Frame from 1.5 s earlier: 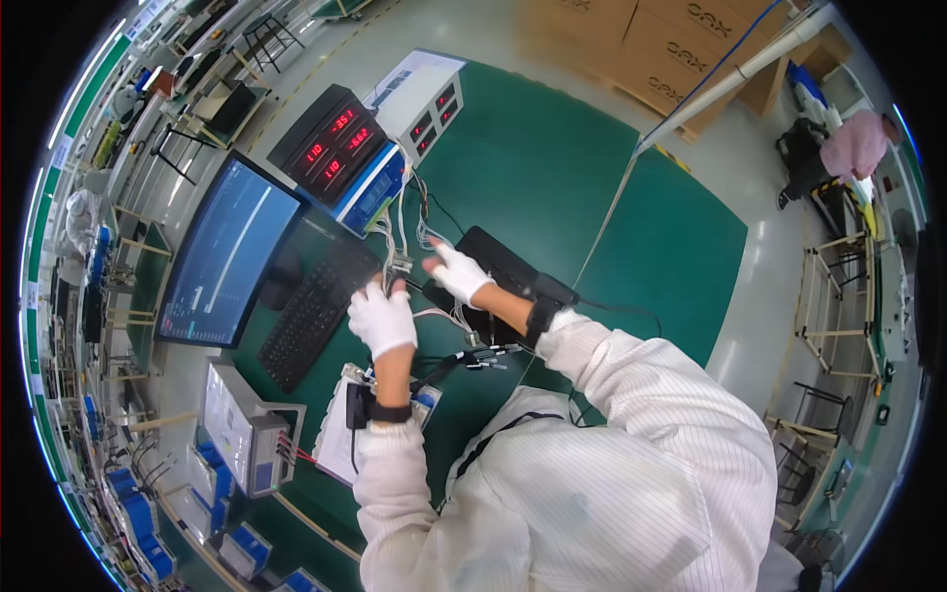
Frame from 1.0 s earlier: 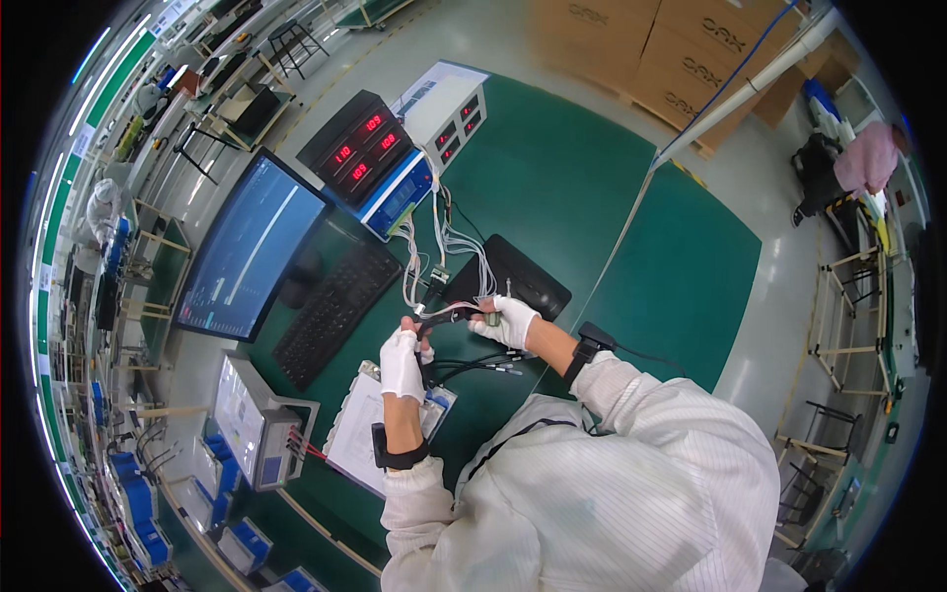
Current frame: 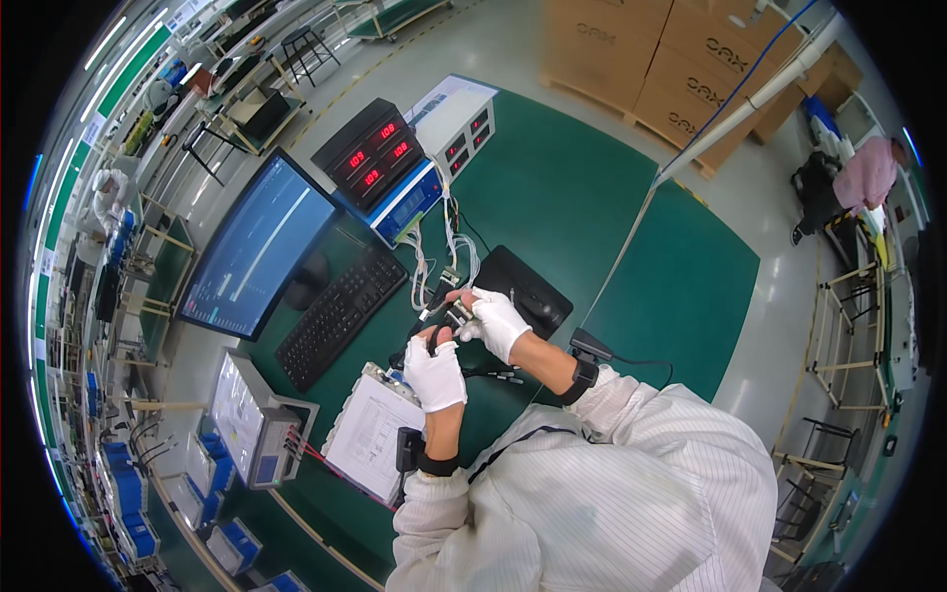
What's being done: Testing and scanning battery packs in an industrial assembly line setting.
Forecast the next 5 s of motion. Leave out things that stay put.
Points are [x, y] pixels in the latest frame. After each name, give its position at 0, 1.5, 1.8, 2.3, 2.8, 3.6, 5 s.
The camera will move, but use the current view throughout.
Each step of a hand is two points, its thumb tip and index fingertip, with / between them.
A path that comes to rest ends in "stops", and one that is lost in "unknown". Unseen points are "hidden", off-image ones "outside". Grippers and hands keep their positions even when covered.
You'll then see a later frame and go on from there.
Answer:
black handheld barcode scanner: hidden [355, 487] [355, 487] [354, 485] [369, 515] [350, 516] [348, 500]
black computer mouse: [545, 306] [523, 306] [534, 308] [538, 304] [538, 302] [541, 305] [522, 314]
red test lead with alligator clip: [314, 453] [334, 512] [314, 522] [258, 567] stops
left hand: [444, 329]/[434, 330] [393, 497]/[383, 502] [375, 519]/[373, 518] [381, 476]/[356, 483] [387, 515]/[387, 511] [370, 513]/[367, 508] [373, 498]/[367, 486]
right hand: [465, 293]/[450, 300] [527, 318]/[523, 292] [542, 320]/[539, 291] [540, 314]/[535, 292] [541, 315]/[536, 293] [540, 315]/[537, 293] [409, 391]/[422, 381]

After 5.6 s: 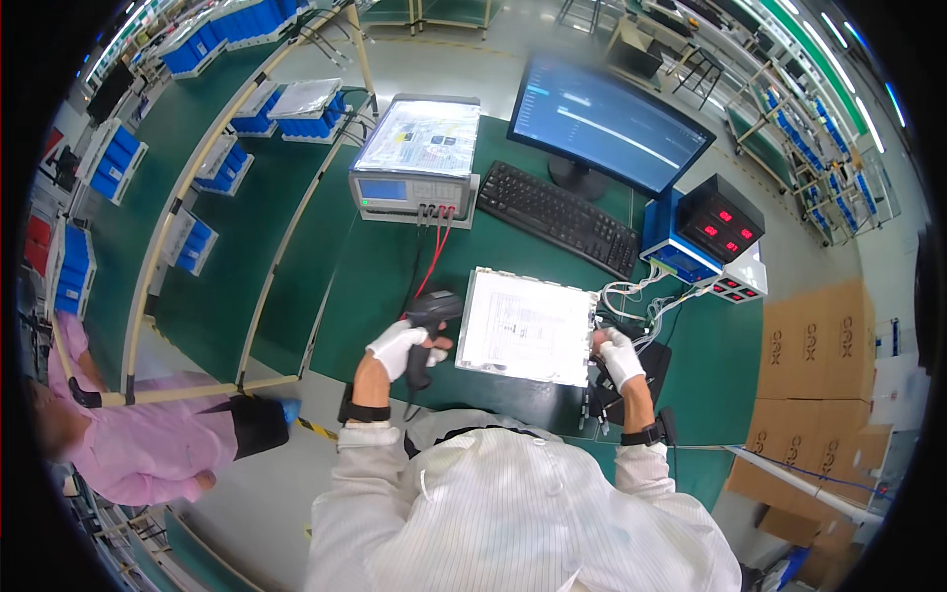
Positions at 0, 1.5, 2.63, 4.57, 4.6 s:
left hand: [427, 345]/[441, 330] [433, 328]/[413, 298] [472, 317]/[453, 293] [474, 317]/[463, 293] [474, 317]/[462, 293]
right hand: [603, 343]/[596, 333] [625, 407]/[647, 396] stops

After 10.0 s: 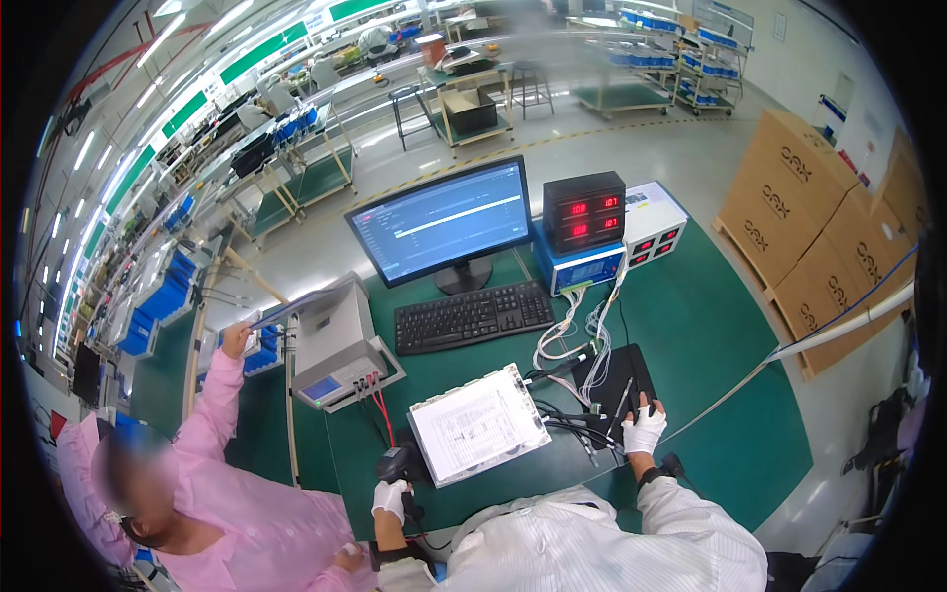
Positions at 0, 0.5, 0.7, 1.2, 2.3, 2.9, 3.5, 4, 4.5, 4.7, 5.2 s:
black handheld barcode scanner: [394, 466] [395, 468] [399, 469] [396, 453] [401, 445] stops
left hand: [406, 484]/[404, 476] [403, 488]/[403, 479] [405, 491]/[407, 485] [409, 474]/[397, 459] [420, 447]/[420, 435] [432, 449]/[422, 432] [431, 450]/[418, 433] [432, 449]/[420, 434] [429, 448]/[417, 435] [430, 448]/[418, 433] [415, 446]/[419, 435]
right hand: [632, 418]/[646, 394] [632, 418]/[639, 397] [632, 418]/[640, 396] [633, 419]/[639, 398] [633, 417]/[639, 398] [636, 416]/[648, 395] [591, 334]/[583, 331] [612, 310]/[594, 314] [602, 404]/[595, 409] [615, 374]/[606, 371] [621, 351]/[615, 353]

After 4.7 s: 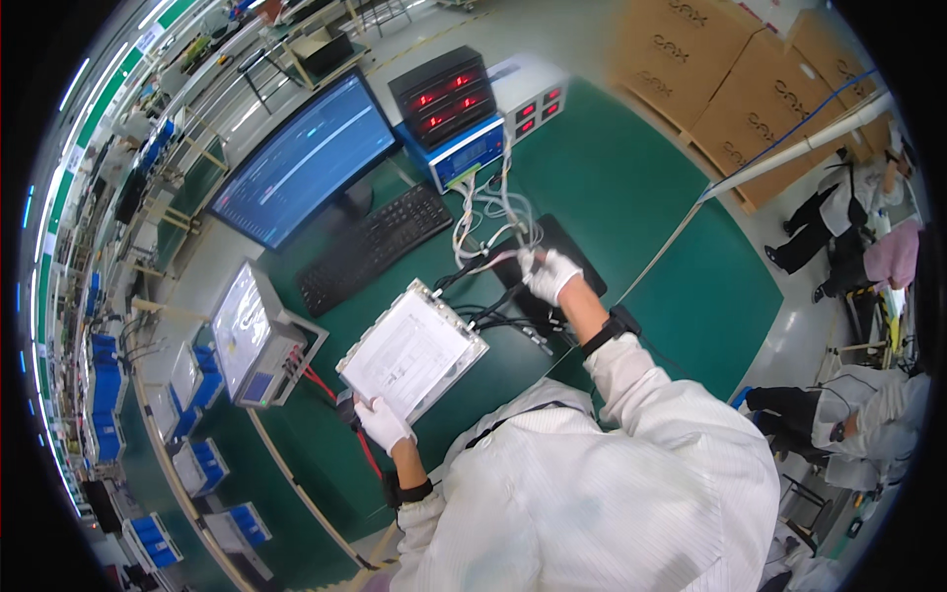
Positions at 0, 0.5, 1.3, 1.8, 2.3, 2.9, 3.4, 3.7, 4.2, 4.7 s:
blue battery pack with paper sheet and black wires: [411, 355] [413, 357] [394, 382] [431, 379] stops
red test lead with alligator clip: [365, 448] [365, 448] [365, 448] [365, 448] [365, 448] [365, 448] [365, 448] [365, 448] [381, 468] [381, 478]
black test lead with alligator clip: hidden hidden hidden hidden [321, 399] [321, 399] [321, 399] [341, 429] [373, 470] [376, 484]
left hand: [376, 400]/[361, 389] [363, 403]/[363, 391] [317, 332]/[334, 330] [405, 310]/[399, 316] [472, 501]/[474, 499] [465, 462]/[465, 462] [440, 459]/[438, 458] [423, 500]/[410, 503] [410, 480]/[403, 480] [419, 509]/[417, 508]
right hand: [537, 252]/[526, 252] [531, 227]/[526, 231] [433, 418]/[446, 419] [459, 440]/[459, 434] [539, 431]/[546, 446] [560, 406]/[566, 408] [569, 400]/[576, 406] [568, 385]/[571, 390] [516, 441]/[515, 440] [506, 414]/[516, 396]

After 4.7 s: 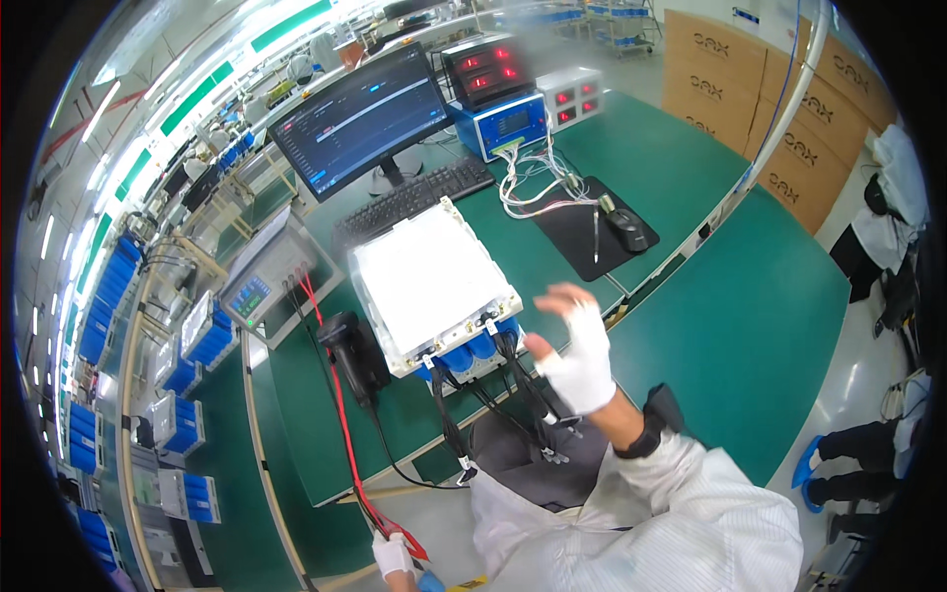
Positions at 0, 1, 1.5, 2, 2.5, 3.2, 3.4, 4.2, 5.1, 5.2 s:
red test lead with alligator clip: [355, 466] [372, 458] [355, 442] [305, 461] [291, 351] [292, 351] [300, 332] [327, 332] stops
black test lead with alligator clip: [343, 466] [341, 476] [345, 460] [345, 460] hidden hidden hidden [365, 472] [421, 483] [422, 483]
left hand: [397, 531]/[395, 530] [385, 510]/[355, 504] [402, 492]/[397, 491] [305, 494]/[332, 490] [312, 335]/[346, 351] [325, 335]/[340, 342] [320, 323]/[367, 330] [391, 480]/[380, 482] [449, 494]/[444, 479] [450, 494]/[446, 478]
right hand: [530, 341]/[545, 307] [588, 354]/[579, 354] [515, 422]/[515, 405] [521, 444]/[514, 433] [510, 453]/[504, 462] [510, 455]/[503, 461] [509, 457]/[503, 466] [501, 462]/[507, 475] [504, 481]/[507, 487] [505, 478]/[506, 486]

